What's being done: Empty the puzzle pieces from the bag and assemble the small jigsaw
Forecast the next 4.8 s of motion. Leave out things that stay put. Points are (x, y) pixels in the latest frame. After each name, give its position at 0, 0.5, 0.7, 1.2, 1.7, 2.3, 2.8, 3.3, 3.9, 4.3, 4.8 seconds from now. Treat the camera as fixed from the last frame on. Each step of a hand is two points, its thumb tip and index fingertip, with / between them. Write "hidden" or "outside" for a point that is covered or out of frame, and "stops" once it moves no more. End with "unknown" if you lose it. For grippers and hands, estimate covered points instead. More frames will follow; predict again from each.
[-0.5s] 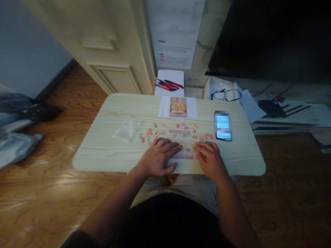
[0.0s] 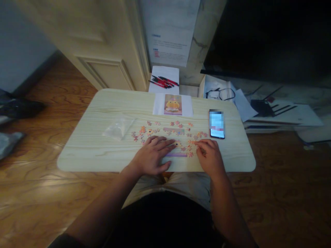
small pink-orange jigsaw piece: hidden hidden hidden hidden hidden hidden hidden (164, 122) (184, 140) stops
left hand: (170, 164)/(178, 146) (170, 163)/(178, 147) (170, 163)/(178, 147) (170, 164)/(177, 148) (170, 166)/(174, 150) (141, 162)/(144, 149) (129, 161)/(128, 148) (146, 166)/(149, 153) (176, 163)/(180, 149) stops
right hand: (200, 148)/(194, 143) (191, 155)/(182, 150) (193, 154)/(185, 149) (197, 151)/(190, 148) (183, 146)/(179, 141) (161, 153)/(156, 148) (160, 136)/(156, 134) (169, 129)/(163, 124) (186, 140)/(187, 142) (185, 141)/(185, 142) (188, 142)/(187, 141)

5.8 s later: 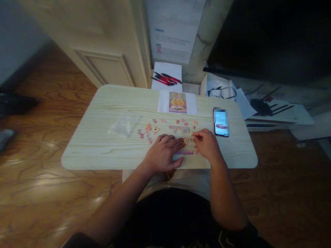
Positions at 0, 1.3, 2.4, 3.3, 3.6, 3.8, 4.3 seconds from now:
small orange jigsaw piece: hidden hidden (150, 143) (159, 130) (192, 138) (191, 139) (189, 138)
left hand: (182, 160)/(186, 146) (182, 161)/(184, 148) (137, 150)/(139, 146) (136, 149)/(137, 143) (172, 159)/(176, 149) (186, 162)/(189, 146) (186, 162)/(188, 146)
right hand: (193, 137)/(191, 137) (192, 139)/(190, 136) (155, 142)/(150, 143) (162, 132)/(159, 129) (193, 138)/(192, 137) (192, 139)/(191, 139) (191, 139)/(188, 140)

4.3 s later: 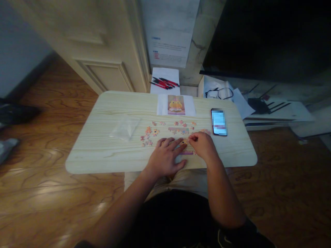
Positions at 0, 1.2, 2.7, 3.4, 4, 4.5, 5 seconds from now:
small orange jigsaw piece: (188, 139) (189, 138) (187, 138) (187, 139) (188, 139) (195, 136) (209, 134)
left hand: (186, 162)/(188, 146) (184, 158)/(183, 142) (180, 156)/(180, 145) (179, 154)/(179, 145) (180, 156)/(180, 145) (182, 156)/(182, 143) (183, 157)/(183, 144)
right hand: (190, 140)/(188, 140) (191, 139)/(188, 137) (189, 139)/(186, 138) (189, 140)/(186, 138) (190, 140)/(187, 138) (197, 139)/(194, 136) (212, 137)/(208, 135)

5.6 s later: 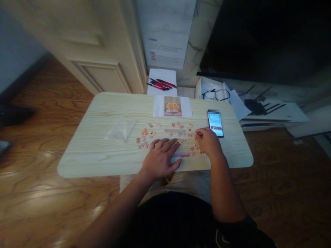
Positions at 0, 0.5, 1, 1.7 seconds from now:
small pink jigsaw piece: (196, 134) (184, 135) stops
right hand: (197, 135)/(195, 134) (188, 135)/(183, 134) (186, 135)/(183, 134) (185, 135)/(183, 136)

